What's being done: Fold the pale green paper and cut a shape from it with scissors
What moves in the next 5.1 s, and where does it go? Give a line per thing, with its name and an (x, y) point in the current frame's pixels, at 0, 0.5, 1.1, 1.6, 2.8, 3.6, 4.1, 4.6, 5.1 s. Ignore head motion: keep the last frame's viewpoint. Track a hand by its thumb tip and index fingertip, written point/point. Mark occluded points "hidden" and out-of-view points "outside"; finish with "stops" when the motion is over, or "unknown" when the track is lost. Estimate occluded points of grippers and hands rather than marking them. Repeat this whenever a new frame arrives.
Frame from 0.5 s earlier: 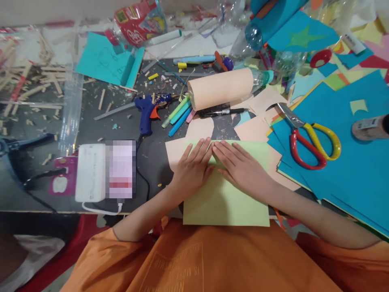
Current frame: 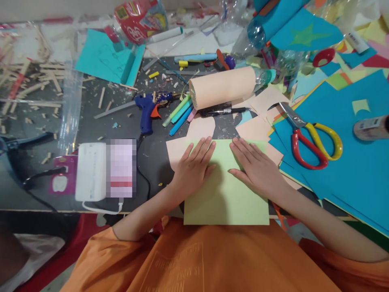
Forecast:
left hand: (213, 164)/(214, 144) (218, 185)/(225, 169) (220, 187)/(224, 167) (221, 188)/(224, 168) (208, 165)/(213, 146) (209, 165)/(213, 146) (208, 165)/(213, 146) (209, 165)/(216, 148) (197, 164)/(198, 147)
right hand: (229, 170)/(228, 141) (236, 169)/(240, 140) unknown

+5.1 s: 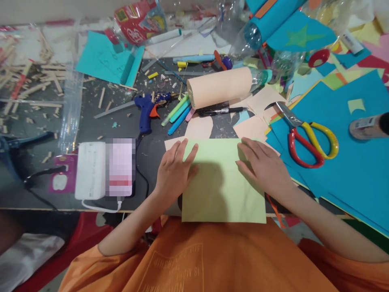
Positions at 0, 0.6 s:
right hand: (238, 160)/(236, 146) (248, 163)/(250, 145)

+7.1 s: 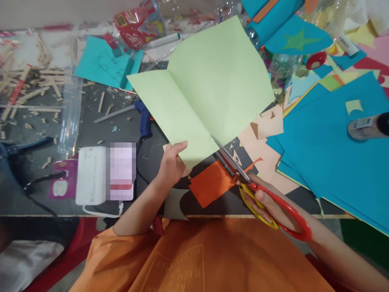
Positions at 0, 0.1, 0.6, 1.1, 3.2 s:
pale green paper sheet: (207, 93) (209, 98) (211, 106) (211, 108) (213, 110)
red and yellow scissors: (252, 185) (258, 191) (265, 199) (255, 191) hidden
right hand: (253, 192)/(242, 194) (260, 196)/(243, 193) (275, 209)/(248, 191) (267, 198)/(246, 202) unknown

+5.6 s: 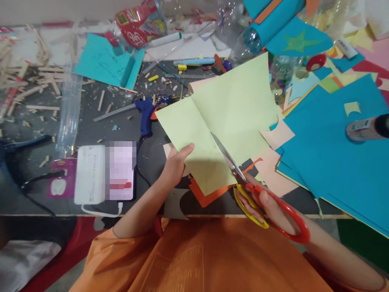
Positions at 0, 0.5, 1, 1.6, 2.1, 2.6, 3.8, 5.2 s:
pale green paper sheet: (220, 120) (221, 122) (223, 124) (224, 127) (225, 129) (227, 131) (232, 141) (235, 143)
left hand: (195, 145)/(200, 143) (195, 144)/(197, 143) (197, 144)/(200, 139) (199, 147)/(203, 144) (200, 148)/(205, 147) (203, 149)/(208, 145) (201, 148)/(204, 143) (204, 152)/(206, 144)

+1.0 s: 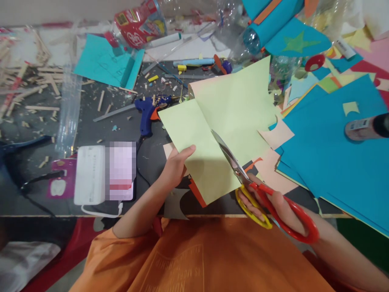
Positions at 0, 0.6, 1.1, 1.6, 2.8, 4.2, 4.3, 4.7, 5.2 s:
pale green paper sheet: (222, 124) (224, 127) (225, 129) (227, 131) (232, 141) (235, 143) stops
left hand: (197, 145)/(200, 139) (199, 147)/(203, 144) (200, 149)/(205, 147) (203, 149)/(208, 145) (201, 148)/(204, 143) (204, 152)/(206, 144) stops

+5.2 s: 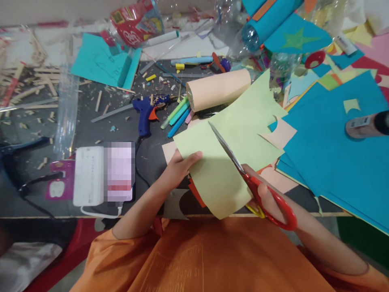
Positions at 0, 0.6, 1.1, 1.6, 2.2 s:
pale green paper sheet: (234, 142) (236, 140) (234, 132) (245, 124) (260, 121)
red and yellow scissors: (248, 178) (246, 174) (245, 173) (282, 166) (296, 157)
left hand: (203, 151)/(205, 144) (204, 152)/(206, 146) (193, 145)/(194, 138) unknown
right hand: (259, 183)/(233, 184) (251, 173)/(234, 182) (247, 179)/(237, 182) (270, 167)/(275, 165) (290, 159)/(295, 151)

